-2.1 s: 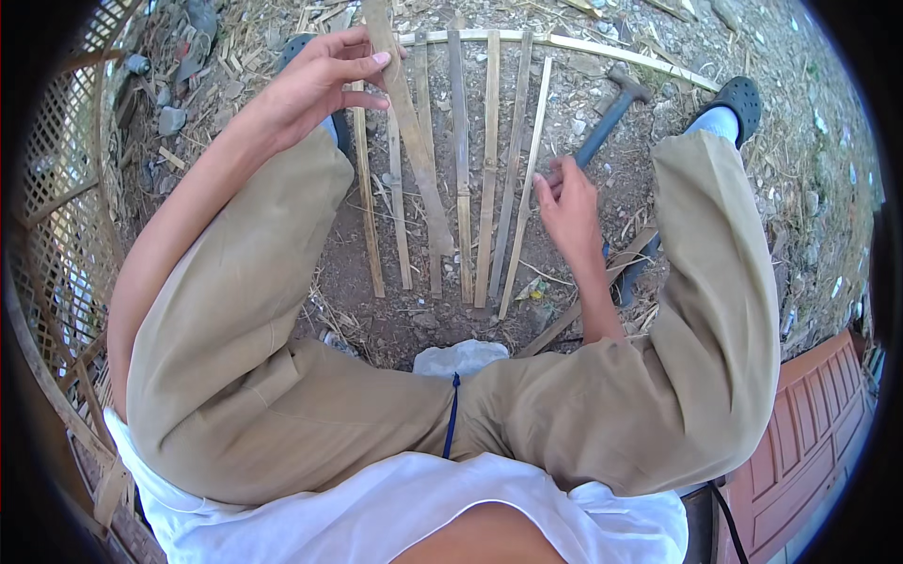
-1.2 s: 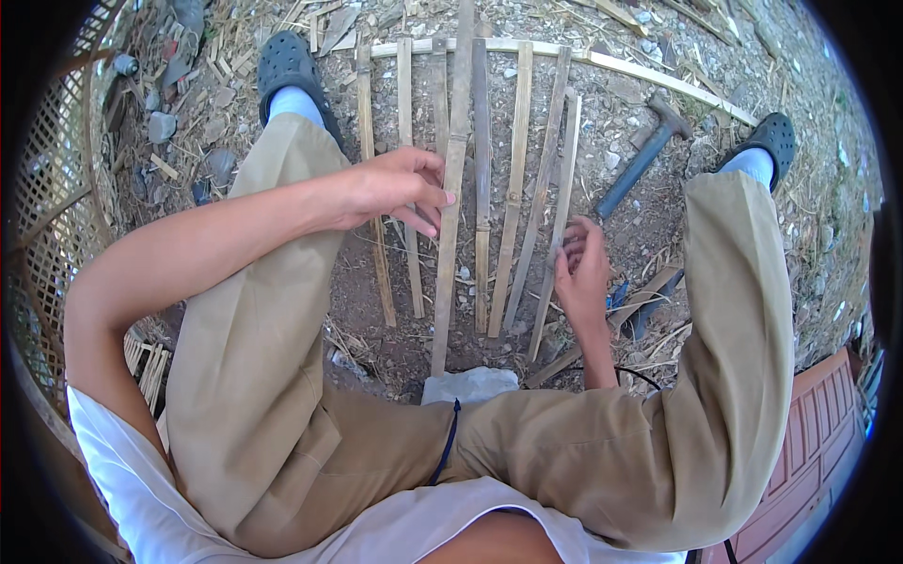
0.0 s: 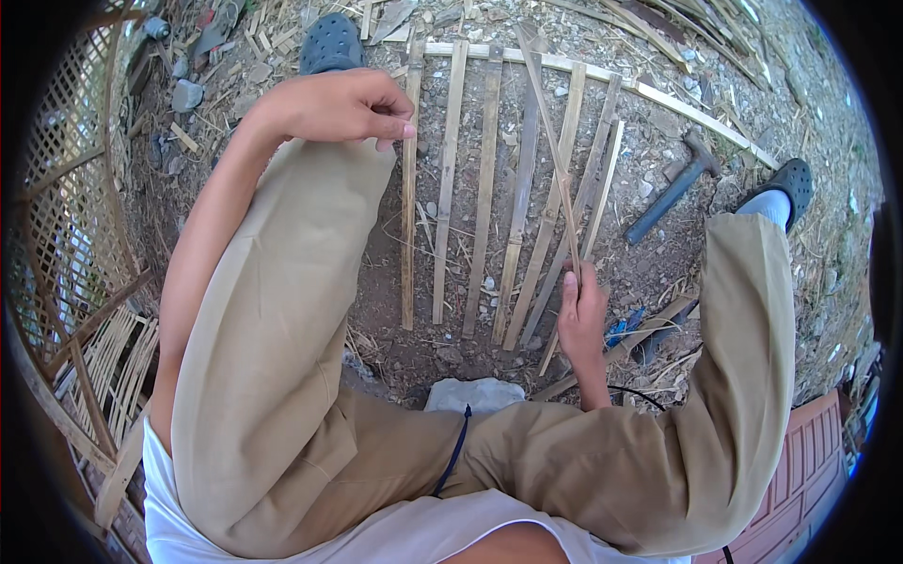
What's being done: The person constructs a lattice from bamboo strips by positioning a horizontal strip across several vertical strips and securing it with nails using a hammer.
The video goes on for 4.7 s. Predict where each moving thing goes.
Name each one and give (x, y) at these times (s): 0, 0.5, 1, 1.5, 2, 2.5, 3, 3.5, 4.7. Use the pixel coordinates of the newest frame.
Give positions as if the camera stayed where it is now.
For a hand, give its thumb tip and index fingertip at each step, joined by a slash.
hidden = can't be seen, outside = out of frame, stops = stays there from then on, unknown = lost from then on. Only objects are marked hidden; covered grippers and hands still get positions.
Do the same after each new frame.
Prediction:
long brown bamboo strip: (560, 176) (515, 180) (547, 188) (577, 200) (627, 210) (639, 188) (655, 171) stops
weathered grey bamboo strip: (580, 209) (580, 209) (580, 209) (580, 209) (580, 209) (580, 209) (565, 239) (563, 211) (608, 250)
left hand: (414, 131)/(379, 141) (408, 164)/(370, 166) (392, 163)/(351, 170) (397, 156)/(356, 164) (455, 116)/(449, 111) (529, 76)/(565, 40) (540, 72)/(576, 42) (526, 67)/(567, 38) (493, 75)/(531, 40)
right hand: (569, 274)/(569, 265) (535, 283)/(539, 262) (555, 294)/(556, 275) (573, 298)/(569, 285) (591, 297)/(578, 288) (609, 241)/(616, 219) (576, 179)/(594, 152) (579, 168)/(594, 134) (613, 205)/(628, 182)

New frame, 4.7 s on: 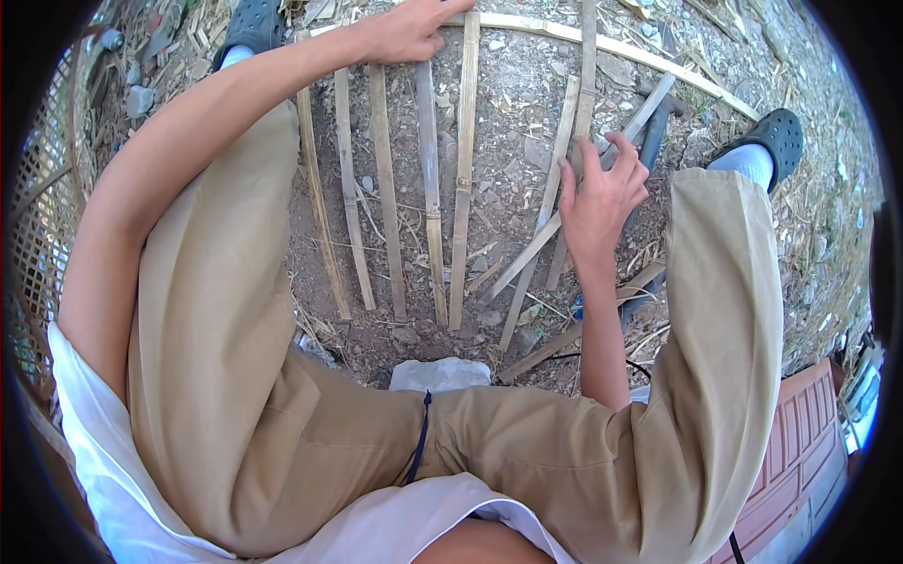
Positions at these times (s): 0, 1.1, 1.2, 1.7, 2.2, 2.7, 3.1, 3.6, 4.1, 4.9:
short pale bamboo strip: (547, 204) (563, 221) (585, 234) (558, 194) (515, 179) (498, 173) (511, 186) stops
weathered grey bamboo strip: (564, 216) (648, 251) stops
left hand: (434, 38)/outside (467, 23)/(460, 11) (470, 21)/(465, 13) (488, 20)/(488, 3) (496, 22)/(487, 16) (498, 23)/(487, 18) (497, 25)/(487, 18) (498, 27)/(488, 20) (501, 28)/(489, 22) (507, 26)/(489, 27)
right hand: (572, 167)/(588, 141) (574, 169)/(595, 166) (601, 192)/(621, 189) (553, 134)/(571, 129) (504, 86)/(521, 85) (498, 90)/(514, 93) stops

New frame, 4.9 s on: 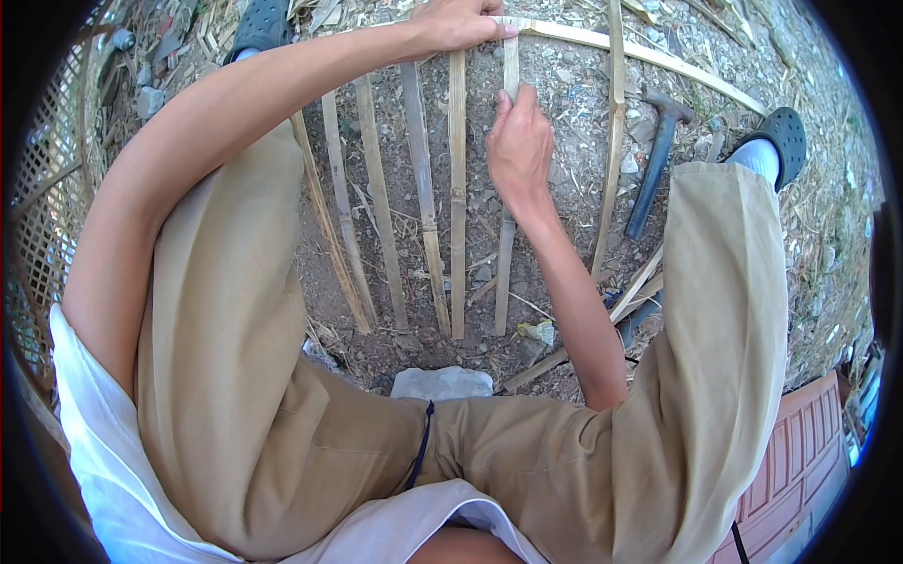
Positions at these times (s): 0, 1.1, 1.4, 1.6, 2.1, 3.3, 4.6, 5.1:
hammer with dark blue handle: (656, 159) (656, 159) (656, 159) (656, 159) (656, 159) (657, 156) (596, 146) (543, 48)
left hand: (509, 33)/(492, 35) (513, 38)/(498, 36) (514, 38)/(496, 37) (513, 37)/(496, 37) (510, 37)/(494, 41) (508, 37)/(490, 11) (517, 62)/(519, 52) (525, 72)/(524, 54)
right hand: (503, 95)/(515, 99) (506, 96)/(514, 101) (506, 96)/(514, 102) (503, 96)/(512, 102) (501, 96)/(512, 101) (642, 193)/(657, 188) (598, 176)/(603, 171) (566, 96)/(578, 95)

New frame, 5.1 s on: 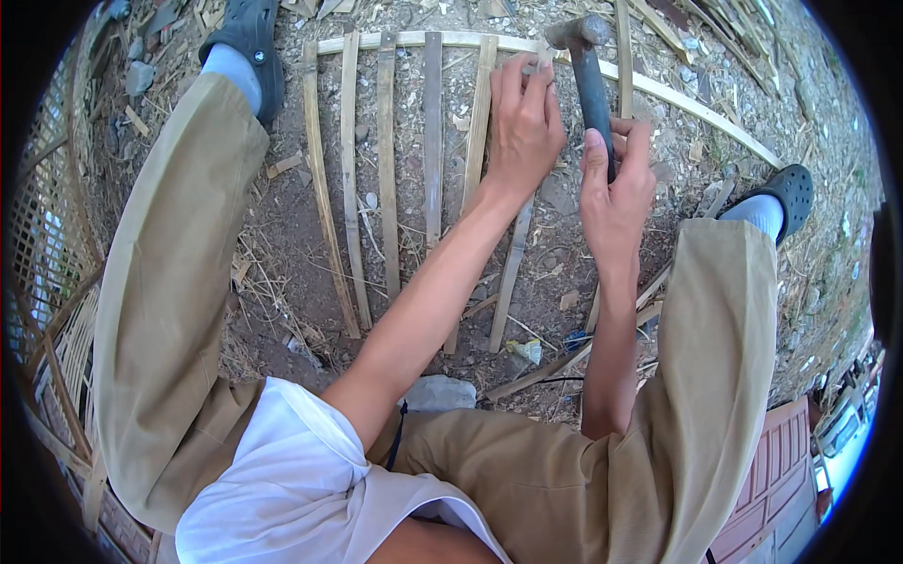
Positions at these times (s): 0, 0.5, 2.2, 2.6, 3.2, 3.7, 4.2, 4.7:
hammer with dark blue handle: (593, 92) (594, 91) (595, 106) (585, 97) (581, 98) (605, 110) (598, 102) (576, 96)
right hand: (592, 129)/(604, 128) (588, 129)/(607, 124) (580, 136)/(598, 142) (580, 130)/(598, 139) (575, 128)/(593, 139) (585, 131)/(602, 142) (581, 133)/(599, 146) (574, 125)/(591, 133)

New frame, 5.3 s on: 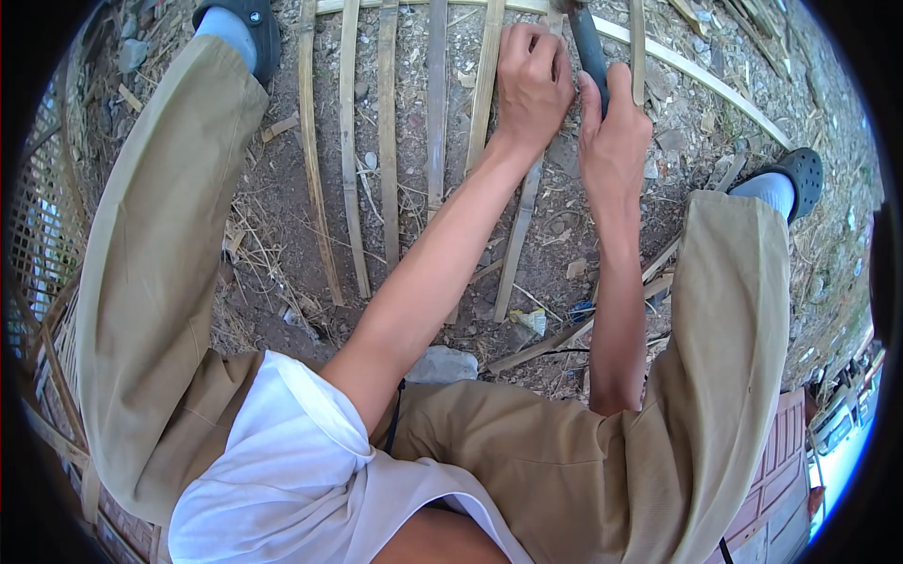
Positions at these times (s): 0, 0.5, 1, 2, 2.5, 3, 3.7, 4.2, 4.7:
short pale bamboo strip: (532, 180) (532, 181) (534, 180) (532, 180) (534, 162) (522, 162) (524, 163) (533, 164) (549, 166)
hammer with dark blue handle: (590, 54) (597, 57) (602, 53) (637, 53) (616, 145) (589, 223) (597, 259) (588, 268) (580, 263)
left hand: (560, 51)/(559, 46) (559, 53)/(559, 47) (562, 53)/(559, 47) (559, 52)/(559, 46) (560, 38)/(550, 28) (518, 7)/outside (522, 11)/outside (546, 2)/outside (567, 3)/outside
right hand: (588, 82)/(606, 93) (589, 86)/(606, 98) (592, 88)/(613, 99) (610, 77)/(630, 94) (602, 165)/(615, 185) (581, 240)/(593, 258) (586, 280)/(598, 298) (576, 286)/(587, 303) (569, 279)/(580, 294)

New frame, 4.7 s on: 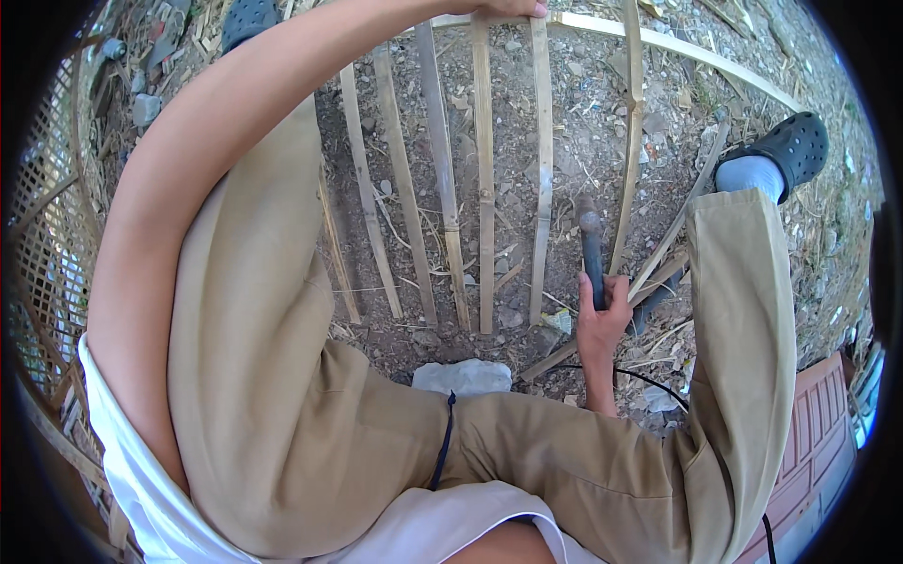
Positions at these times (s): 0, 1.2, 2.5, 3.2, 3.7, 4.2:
yellow-brown bamboo strip: (326, 204) (329, 179) (331, 178) (334, 176) (333, 176) (341, 177)
left hand: (533, 16)/(523, 7) (313, 36)/(327, 24) (317, 44)/(327, 43) (319, 42)/(332, 40) (312, 55)/(330, 37) (313, 55)/(331, 35)

